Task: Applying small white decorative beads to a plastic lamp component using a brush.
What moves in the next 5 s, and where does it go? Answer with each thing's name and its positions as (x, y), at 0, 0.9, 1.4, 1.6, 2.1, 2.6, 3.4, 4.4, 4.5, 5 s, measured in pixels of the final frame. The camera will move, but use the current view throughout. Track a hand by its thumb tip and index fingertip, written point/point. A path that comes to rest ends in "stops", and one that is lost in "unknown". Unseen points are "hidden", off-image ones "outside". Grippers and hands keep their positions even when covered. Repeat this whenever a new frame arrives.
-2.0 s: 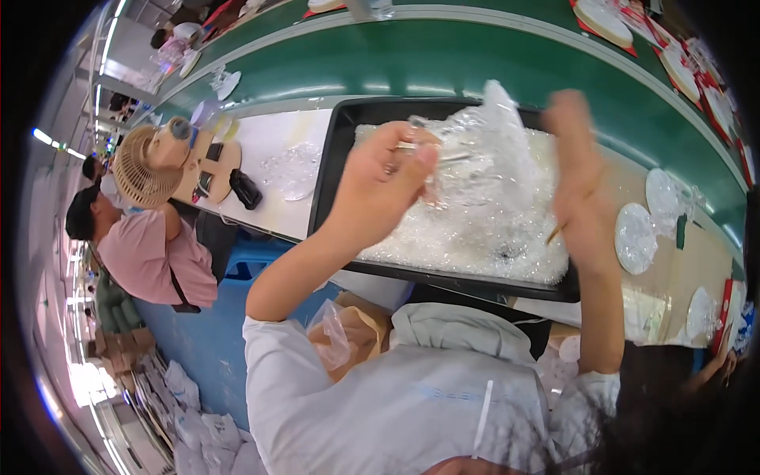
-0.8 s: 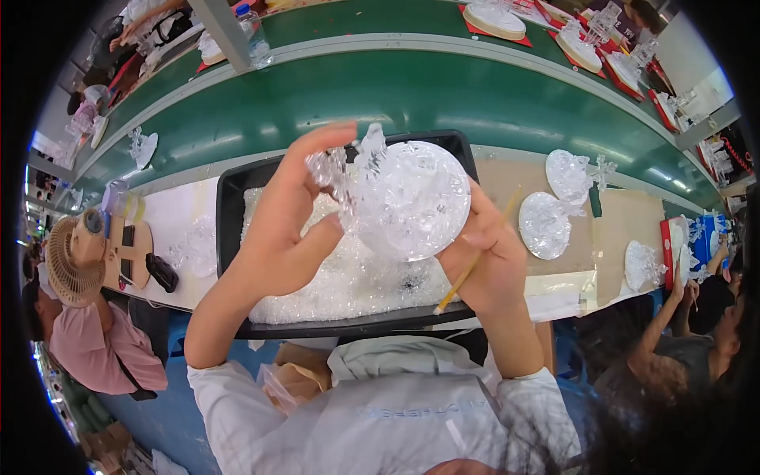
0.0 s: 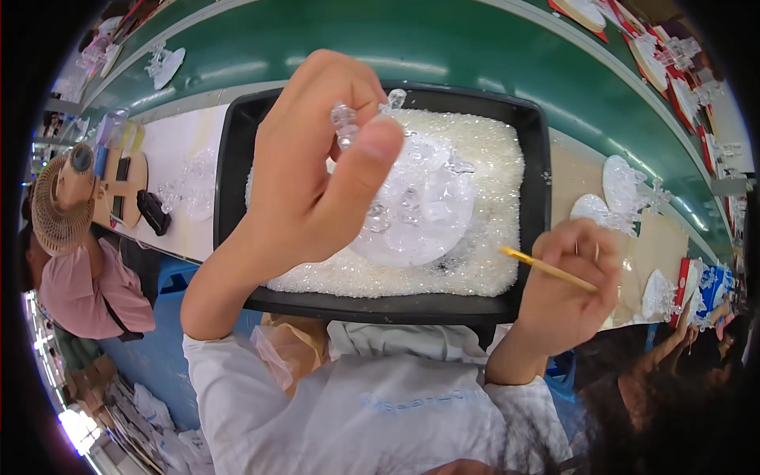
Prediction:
clear cross lamp ornament with round white base: (406, 196) (377, 187) (379, 179) (387, 181) (393, 183) (398, 182) (401, 180) (380, 193) (379, 192) (379, 204)
thin wooden brush with gold ferrule: (552, 271) (482, 297) (454, 312) (448, 313) (437, 320) (489, 313) (487, 312) (498, 308) (497, 309) (504, 307)
left hand: (393, 129)/(362, 131) (406, 166)/(348, 160) (421, 180)/(365, 164) (419, 185)/(366, 168) (420, 185)/(368, 167) (404, 186)/(339, 163) (329, 230)/(300, 176) (266, 268)/(261, 195) (270, 267)/(262, 195) (305, 310)/(283, 244)
right hand: (619, 280)/(600, 217) (473, 296)/(494, 294) (442, 309)/(458, 302) (434, 308)/(449, 302) (416, 308)/(429, 307) (460, 323)/(489, 313) (447, 325)/(485, 311) (455, 321)/(501, 301) (453, 319)/(500, 300) (469, 317)/(504, 302)

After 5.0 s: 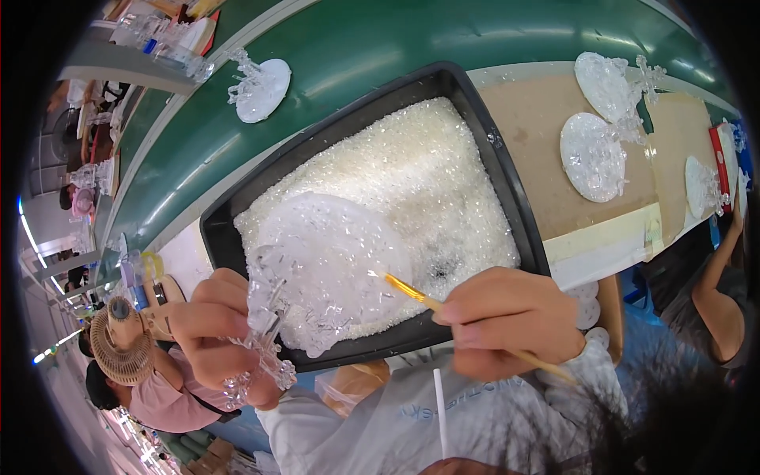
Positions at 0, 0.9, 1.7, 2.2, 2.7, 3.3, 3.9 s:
clear cross lamp ornament with round white base: (315, 279) (297, 290) (269, 265) (293, 296) (291, 300) (303, 294) (307, 298)
thin wooden brush with gold ferrule: (477, 327) (555, 292) outside outside (435, 338) (408, 337) (410, 336)
clear cross lamp ornament with round white base: (260, 89) (260, 89) outside (502, 76) stops
left hand: (279, 391)/(254, 347) (279, 370)/(274, 325) (196, 249)/(209, 218) (214, 258)/(229, 235) (235, 274)/(252, 217) (268, 292)/(278, 240) (285, 311)/(291, 251)
right hand: (449, 342)/(462, 330) (583, 282)/(561, 257) outside outside/(568, 5) (437, 357)/(446, 336) (391, 333)/(385, 337) (393, 340)/(384, 336)

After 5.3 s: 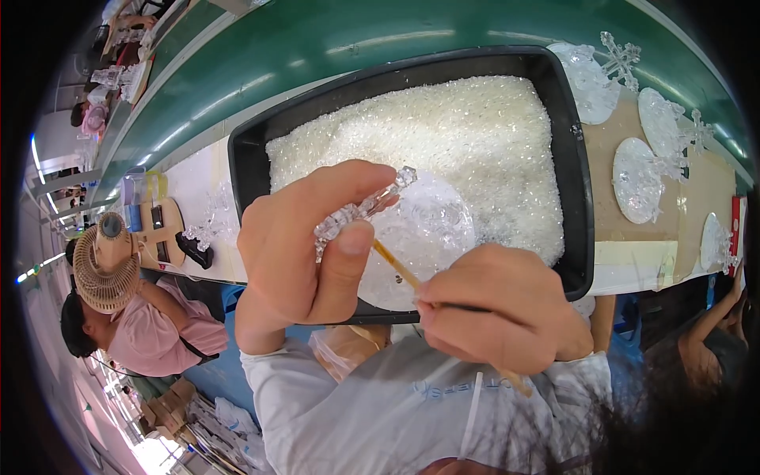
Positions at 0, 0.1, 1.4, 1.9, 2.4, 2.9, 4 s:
clear cross lamp ornament with round white base: (410, 228) (413, 223) (395, 233) (389, 235) (379, 243) (383, 250) (380, 230)
thin wooden brush with gold ferrule: (445, 311) (444, 302) (477, 303) (476, 300) (473, 293) (470, 291) (478, 301)
left hand: (362, 218)/(373, 175) (362, 233)/(358, 169) (331, 210)/(342, 166) (315, 191)/(335, 148) (330, 189)/(346, 134) (344, 184)/(360, 137) (312, 191)/(327, 138)
right hand: (434, 327)/(450, 307) (436, 316)/(443, 295) (450, 299)/(460, 295) (455, 290)/(470, 292) (455, 285)/(462, 294) (456, 283)/(462, 294) (460, 294)/(471, 296)

